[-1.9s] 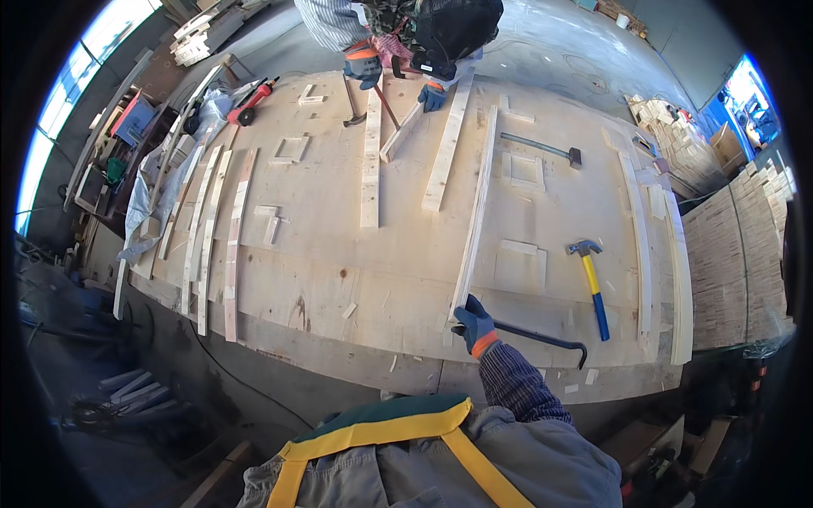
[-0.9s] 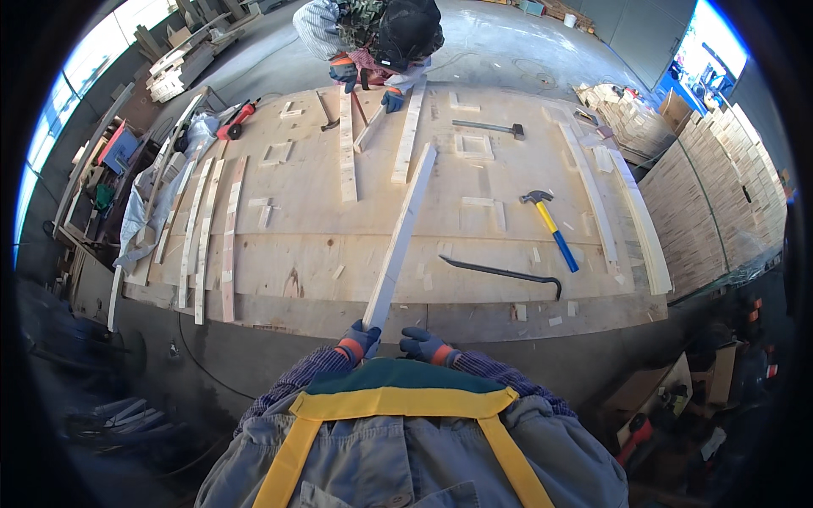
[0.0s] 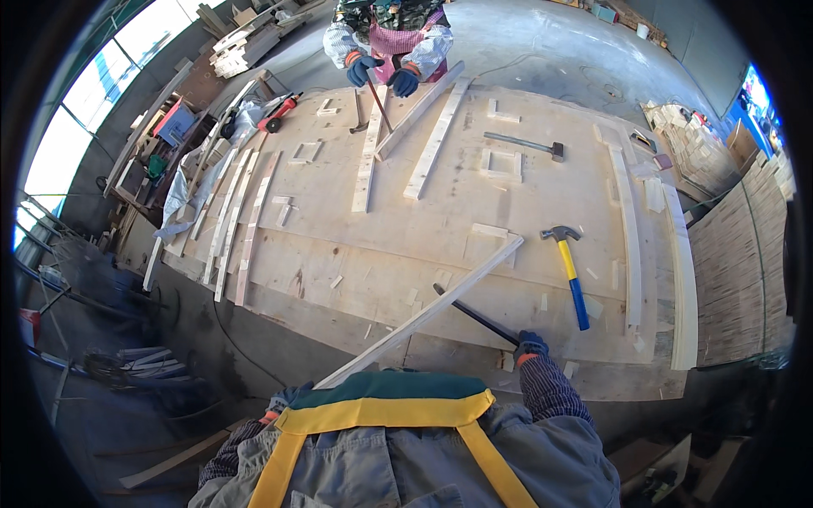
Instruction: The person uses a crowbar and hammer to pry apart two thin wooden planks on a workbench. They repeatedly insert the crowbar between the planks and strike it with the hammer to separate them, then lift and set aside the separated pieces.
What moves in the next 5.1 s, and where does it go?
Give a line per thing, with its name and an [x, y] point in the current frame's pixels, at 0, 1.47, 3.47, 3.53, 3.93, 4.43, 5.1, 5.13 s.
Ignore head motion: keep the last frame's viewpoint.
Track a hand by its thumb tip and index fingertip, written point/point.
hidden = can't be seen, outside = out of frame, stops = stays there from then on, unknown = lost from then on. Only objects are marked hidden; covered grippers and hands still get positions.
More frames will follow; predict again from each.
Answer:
joined pair of thin pale wooden planks: [429, 312] [438, 301] [399, 311] [399, 311] [393, 312] [390, 313] [401, 303] [402, 303]
black steel crowbar: [488, 324] [469, 351] [461, 327] [461, 327] [468, 324] [460, 318] [459, 310] [461, 311]
left hand: [306, 400]/[310, 388] [329, 313]/[336, 296] [401, 316]/[402, 304] [401, 316]/[402, 304] [402, 315]/[403, 303] [400, 316]/[405, 303] [397, 311]/[401, 293] [397, 312]/[400, 292]
right hand: [519, 349]/[522, 336] [467, 435]/[463, 428] [485, 356]/[470, 375] [486, 355]/[471, 375] [492, 345]/[483, 375] [477, 348]/[471, 379] [471, 307]/[458, 329] [470, 304]/[457, 326]

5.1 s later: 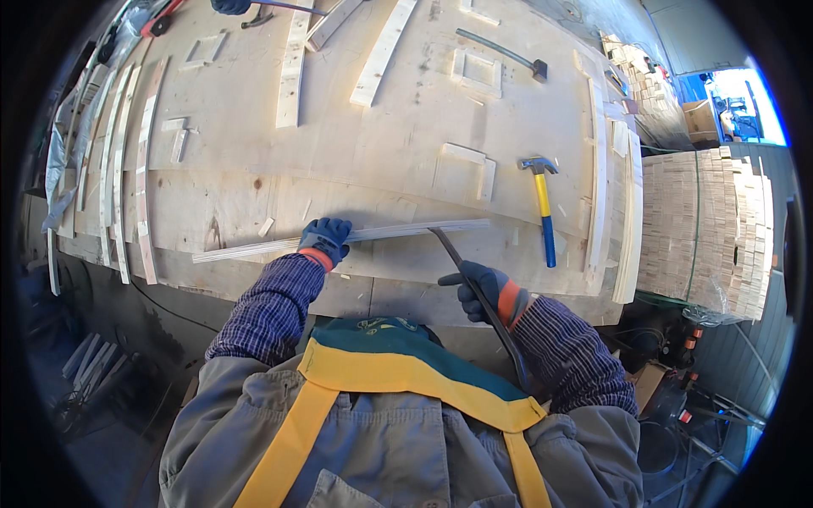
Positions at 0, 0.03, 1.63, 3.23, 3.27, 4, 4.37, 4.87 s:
joined pair of thin pale wooden planks: [348, 236] [349, 235] [332, 222] stops
black steel crowbar: [480, 297] [481, 296] [444, 313] [487, 250] [488, 251] [485, 268] [468, 266] [438, 281]
claw hammer with yellow and blue handle: [544, 206] [544, 206] [538, 201] [642, 352] [656, 356] [669, 372] [693, 331] [606, 336]
left hand: [345, 248]/[346, 224] [345, 248]/[346, 223] [452, 319]/[450, 328] [491, 260]/[491, 255] [492, 260]/[492, 257] [502, 265]/[490, 264] [494, 262]/[480, 275] [482, 257]/[471, 274]
right hand: [462, 263]/[443, 284] [461, 261]/[442, 282] [526, 228]/[541, 213] [627, 329]/[641, 313] [637, 330]/[651, 316] [637, 337]/[660, 318] [649, 315]/[666, 300] [600, 304]/[606, 278]

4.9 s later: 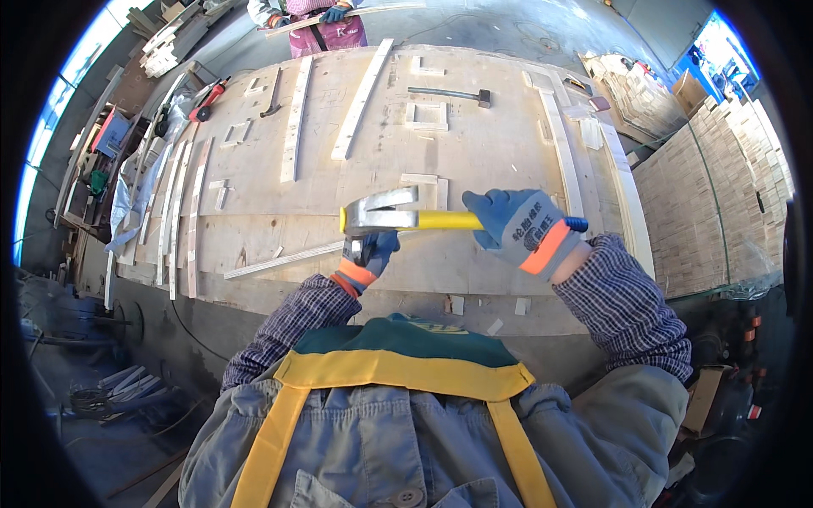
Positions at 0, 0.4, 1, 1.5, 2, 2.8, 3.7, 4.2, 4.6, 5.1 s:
black steel crowbar: [361, 249] [354, 250] [342, 244] [352, 242] [348, 247] [322, 230] [324, 245] [373, 267] [386, 264] [394, 262]
claw hammer with yellow and blue handle: [445, 220] [435, 216] [456, 189] [426, 134] [413, 218] [420, 76] [378, 176] [503, 198] [498, 212] [498, 212]
left hand: [393, 227]/[393, 246] [386, 226]/[386, 251] [371, 221]/[378, 248] [377, 223]/[383, 246] [373, 219]/[380, 245] [347, 207]/[355, 228] [342, 220]/[353, 239] [389, 270]/[391, 273] [406, 278]/[410, 272] [420, 290]/[431, 257]
right hand: [483, 223]/[473, 195] [473, 221]/[467, 197] [477, 205]/[474, 173] [453, 184]/[445, 150] [455, 215]/[450, 192] [459, 136]/[460, 104] [415, 198]/[417, 181] [494, 215]/[503, 210] [444, 279]/[447, 254] [380, 284]/[404, 245]

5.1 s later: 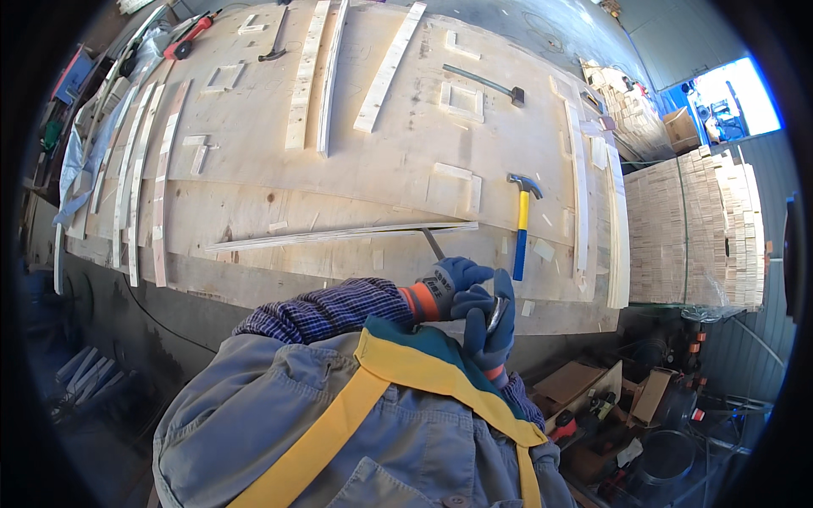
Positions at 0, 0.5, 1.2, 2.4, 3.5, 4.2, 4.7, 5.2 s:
black steel crowbar: [462, 279] [468, 266] [480, 228] [480, 266] [471, 244] [485, 225] [613, 218] [523, 250]
left hand: [471, 303]/[486, 271] [339, 251]/[342, 229] [337, 257]/[336, 243] [328, 256]/[324, 242] [339, 250]/[332, 237] stops
right hand: [471, 314]/[498, 275] [516, 303]/[527, 273] [551, 238]/[546, 215] [542, 263]/[541, 265] [537, 270]/[525, 279] [578, 223]/[561, 217] [749, 313]/[746, 280] [598, 287]/[585, 286]

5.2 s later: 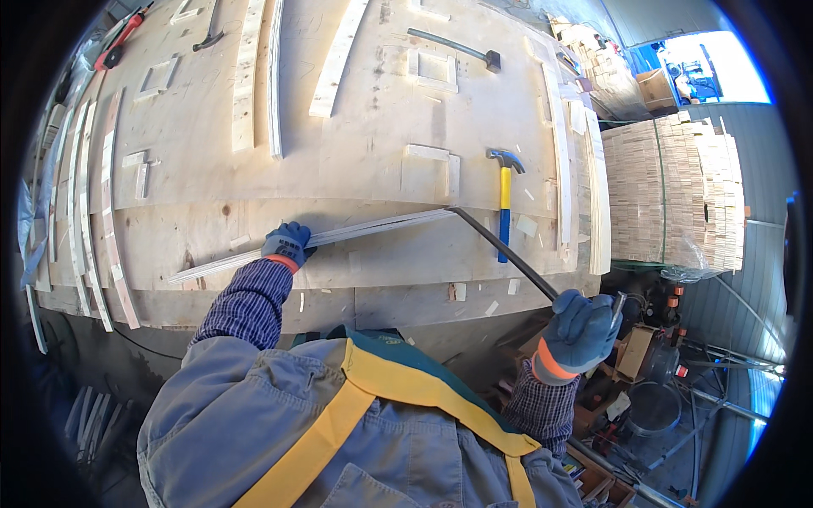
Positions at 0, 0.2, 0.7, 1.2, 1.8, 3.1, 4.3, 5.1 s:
black steel crowbar: [527, 271] [512, 264] [503, 264] [504, 262] [505, 257] [524, 265] [487, 244] [494, 233]
claw hammer with yellow and blue handle: [506, 199] [506, 199] [506, 199] [506, 199] [506, 199] [506, 199] [610, 238] [641, 300]
left hand: [313, 250]/[302, 236] [313, 250]/[302, 236] [314, 251]/[303, 236] [313, 250]/[303, 237] [312, 251]/[302, 238] [487, 280]/[494, 234] [497, 240]/[499, 241] [508, 231]/[507, 227]
right hand: [607, 315]/[594, 312] [578, 302]/[567, 302] [567, 299]/[556, 306] [568, 298]/[556, 302] [568, 283]/[560, 290] [517, 287]/[528, 262] [578, 268]/[581, 252] [621, 301]/[630, 289]

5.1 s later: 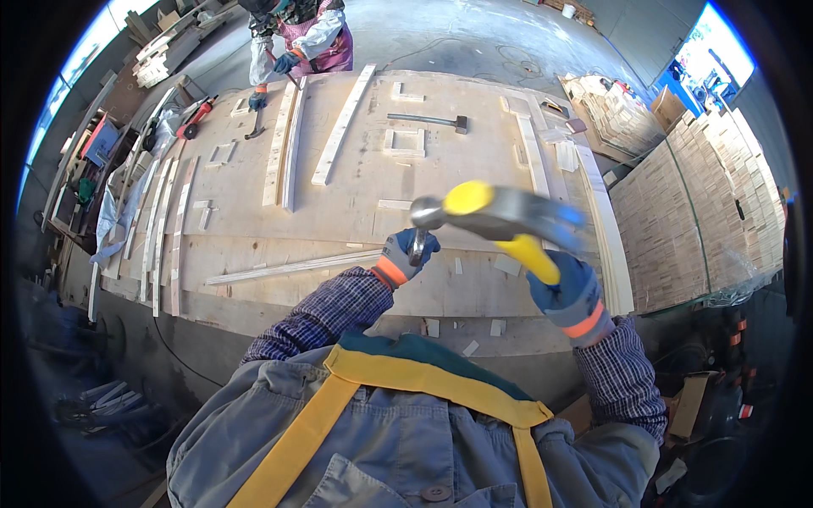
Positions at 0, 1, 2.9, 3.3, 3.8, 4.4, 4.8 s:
black steel crowbar: [418, 246] [381, 247] [371, 262] [371, 261] [370, 259] [370, 270] [369, 301]
claw hammer with yellow and blue handle: [526, 251] [475, 220] [473, 213] [459, 223] [468, 232] [461, 239] [484, 264]
left hand: [430, 243]/[432, 241] [413, 242]/[415, 251] [400, 252]/[406, 254] [400, 250]/[404, 251] [402, 249]/[405, 251] [390, 263]/[396, 266] [379, 300]/[381, 290]
right hand: [526, 272]/[533, 254] [507, 252]/[512, 235] [497, 245]/[498, 232] [490, 244]/[493, 229] [486, 248]/[488, 234] [482, 267]/[489, 257] [486, 281]/[488, 280]

